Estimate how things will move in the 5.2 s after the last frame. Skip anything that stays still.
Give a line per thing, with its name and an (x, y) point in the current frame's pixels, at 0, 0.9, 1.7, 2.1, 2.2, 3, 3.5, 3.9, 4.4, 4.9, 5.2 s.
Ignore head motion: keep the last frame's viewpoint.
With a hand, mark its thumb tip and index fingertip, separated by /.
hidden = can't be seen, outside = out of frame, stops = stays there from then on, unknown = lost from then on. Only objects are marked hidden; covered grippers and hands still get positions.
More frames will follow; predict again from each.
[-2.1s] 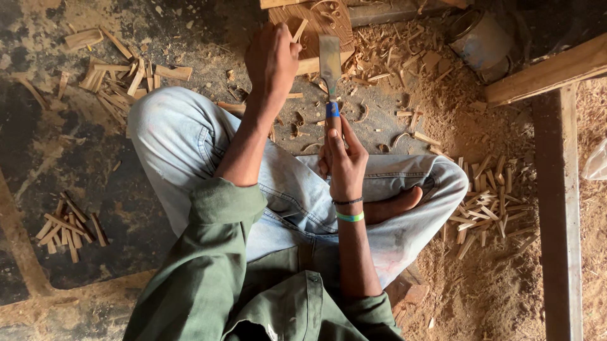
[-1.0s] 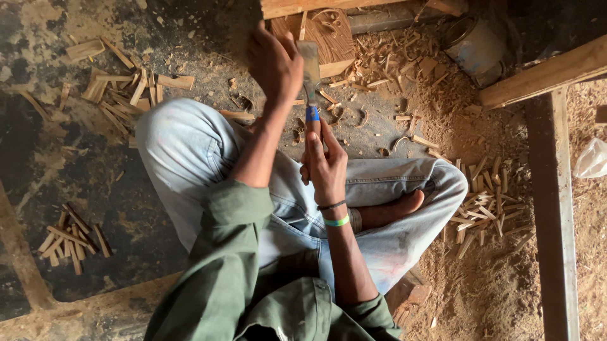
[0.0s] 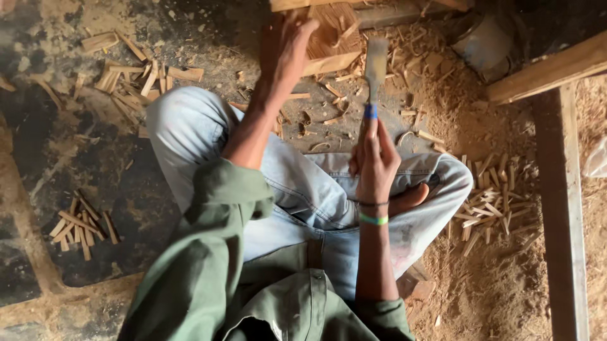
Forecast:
chisel with blue-taped wooden handle: (371, 108) (372, 126) (312, 107) (301, 80) (301, 65) (310, 88) (324, 125) (309, 99) (315, 100) (343, 141) (342, 143)
small wooden peg: (308, 15) (304, 22) (314, 11) (314, 11) (314, 11) (314, 11) (314, 11) (314, 11) (314, 11) (333, 9) (316, 19)
left hand: (299, 34)/(304, 23) (295, 19)/(290, 29) (292, 32)/(268, 44) (271, 12)/(267, 24) (283, 6)/(260, 13) (281, 22)/(275, 17) (282, 30)/(272, 24) (292, 24)/(265, 17) (298, 24)/(272, 11) (311, 16)/(310, 21) (306, 34)/(299, 42)
right hand: (371, 131)/(371, 112) (374, 150)/(372, 132) (313, 130)/(315, 113) (304, 99)/(306, 87) (305, 89)/(304, 79) (314, 109)/(316, 94) (325, 148)/(327, 130) (306, 121)/(313, 105) (314, 123)/(320, 104) (341, 164)/(345, 145) (341, 167)/(343, 147)

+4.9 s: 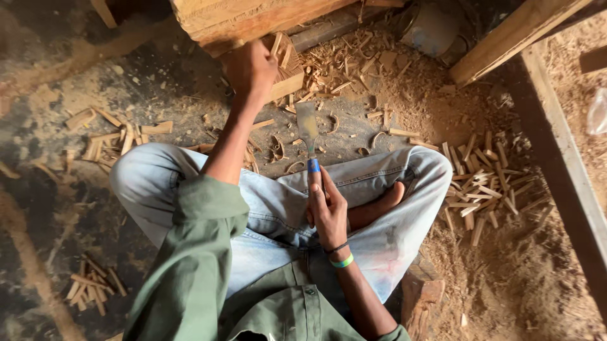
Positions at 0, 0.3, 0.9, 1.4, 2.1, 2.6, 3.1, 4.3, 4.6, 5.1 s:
chisel with blue-taped wooden handle: (313, 162) (312, 164) (298, 147) (289, 136) (282, 103) (324, 127) (315, 135) (272, 97) (322, 108) (337, 144)
small wooden peg: (276, 45) (264, 57) (256, 56) (256, 56) (256, 56) (256, 56) (251, 54) hidden hidden (250, 57)
left hand: (267, 54)/(266, 58) (265, 70)/(260, 79) (253, 53)/(246, 67) (327, 121)/(308, 139) (324, 89)/(305, 108) (291, 61)/(288, 65) (258, 56)/(254, 64) (245, 53)/(211, 49) (246, 52)/(249, 35) (250, 63)/(248, 65)
right hand: (314, 185)/(318, 165) (313, 188)/(316, 167) (303, 169)/(304, 149) (291, 152)/(289, 164) (283, 126)/(279, 121) (326, 148)/(329, 127) (317, 157)/(321, 138) (277, 117)/(281, 102) (326, 132)/(324, 114) (344, 165)/(341, 148)

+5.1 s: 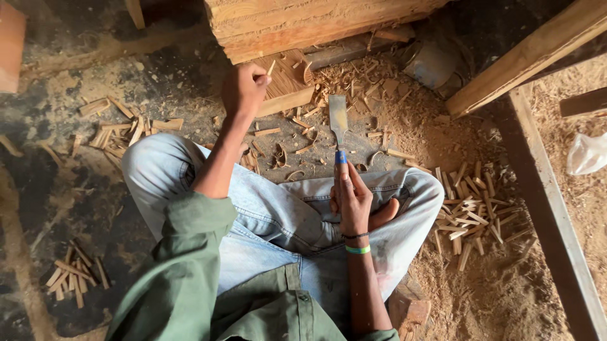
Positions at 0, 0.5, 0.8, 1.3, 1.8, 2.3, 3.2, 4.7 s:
chisel with blue-taped wooden handle: (340, 154) (325, 153) (305, 148) (281, 139) (284, 129) (290, 115) (336, 130) (283, 146)
small wooden peg: (270, 69) (269, 70) (267, 70) (264, 63) (264, 63) (265, 84) (268, 139) (81, 284)
left hand: (267, 77)/(265, 79) (276, 73)/(273, 78) (271, 65)/(266, 70) (275, 71)/(259, 75) (268, 82)/(240, 79) (256, 79)/(241, 71) (267, 154)/(270, 154) (81, 297)/(73, 298)
right hand: (345, 174)/(343, 159) (329, 173)/(328, 157) (311, 168)/(312, 151) (284, 156)/(290, 142) (284, 144)/(289, 134) (295, 130)/(298, 121) (330, 149)/(343, 135) (287, 163)/(289, 150)

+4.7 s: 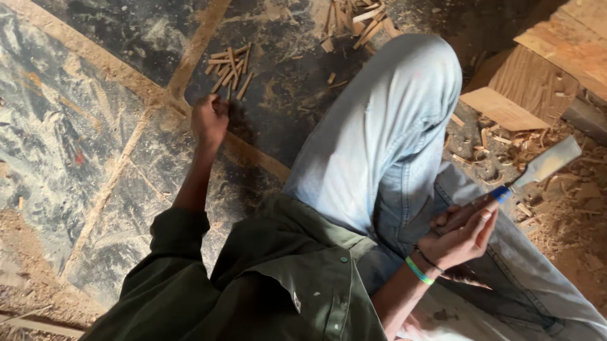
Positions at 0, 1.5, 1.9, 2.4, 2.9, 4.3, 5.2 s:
chisel with blue-taped wooden handle: (503, 192) (524, 220) (534, 234) (525, 232) (525, 226) (523, 235) (536, 226)
left hand: (221, 101)/(216, 96) outside outside (508, 324)/(504, 324) outside outside (541, 323)/(541, 319)
right hand: (490, 212)/(497, 197) (484, 239)/(489, 230) (502, 251)/(508, 233) (495, 245)/(506, 230) (491, 240)/(501, 226) (495, 247)/(506, 234) (497, 242)/(505, 231)

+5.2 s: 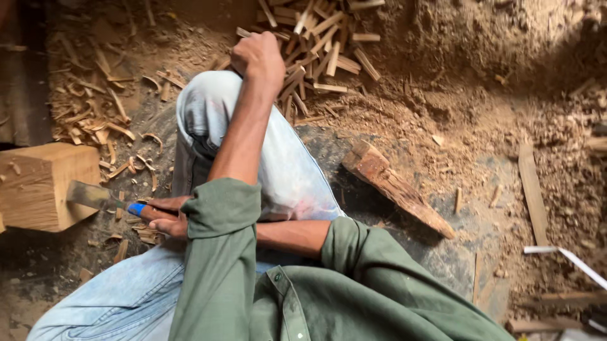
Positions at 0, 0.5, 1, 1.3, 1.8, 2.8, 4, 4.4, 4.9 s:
chisel with blue-taped wooden handle: (133, 207) (141, 207) (142, 217) (149, 209) (154, 212) (133, 234) (109, 226) (119, 222) (138, 212)
small wooden peg: hidden hidden (302, 61) (209, 154) (12, 263) (56, 205) (48, 201) stops
left hand: (264, 54)/(262, 55) (280, 57)/(275, 57) (310, 72)/(307, 64) (241, 151)/(239, 120) (60, 219)/(61, 221) (84, 183)/(95, 194) (80, 197)/(85, 206) (89, 201)/(80, 212) (74, 183)/(62, 184)
right hand: (165, 226)/(165, 202) (166, 226)/(167, 204) (164, 232)/(168, 213) (171, 226)/(174, 206) (171, 228)/(170, 208) (150, 250)/(146, 222) (118, 238)/(116, 215) (133, 236)/(129, 211) (159, 232)/(148, 201)

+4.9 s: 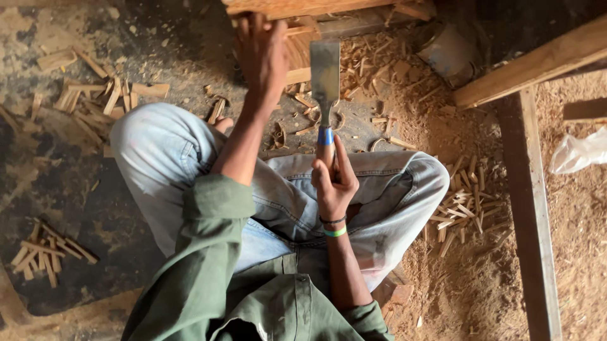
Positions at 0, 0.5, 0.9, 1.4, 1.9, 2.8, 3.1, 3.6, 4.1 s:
chisel with blue-taped wooden handle: (325, 133) (330, 162) (330, 180) (335, 212) (352, 143) (329, 128) (304, 129) (303, 123) (292, 102)
small wooden peg: (297, 31) (297, 31) (297, 31) (297, 31) (297, 31) (288, 52) (285, 48) (285, 48) hidden
left hand: (281, 38)/(280, 30) (278, 25)/(279, 10) (314, 122)/(359, 104) (360, 229)/(348, 246) (307, 68)/(306, 62) (271, 46)/(289, 39) (331, 127)/(320, 127) (347, 124)/(319, 133) (335, 95)/(310, 110)
right hand: (319, 160)/(337, 137) (317, 177)/(342, 158) (336, 204)/(319, 187) (341, 229)/(329, 206) (355, 179)/(337, 166) (331, 157)/(333, 140) (305, 162)/(313, 141) (298, 149)/(295, 156) (293, 125)/(288, 128)

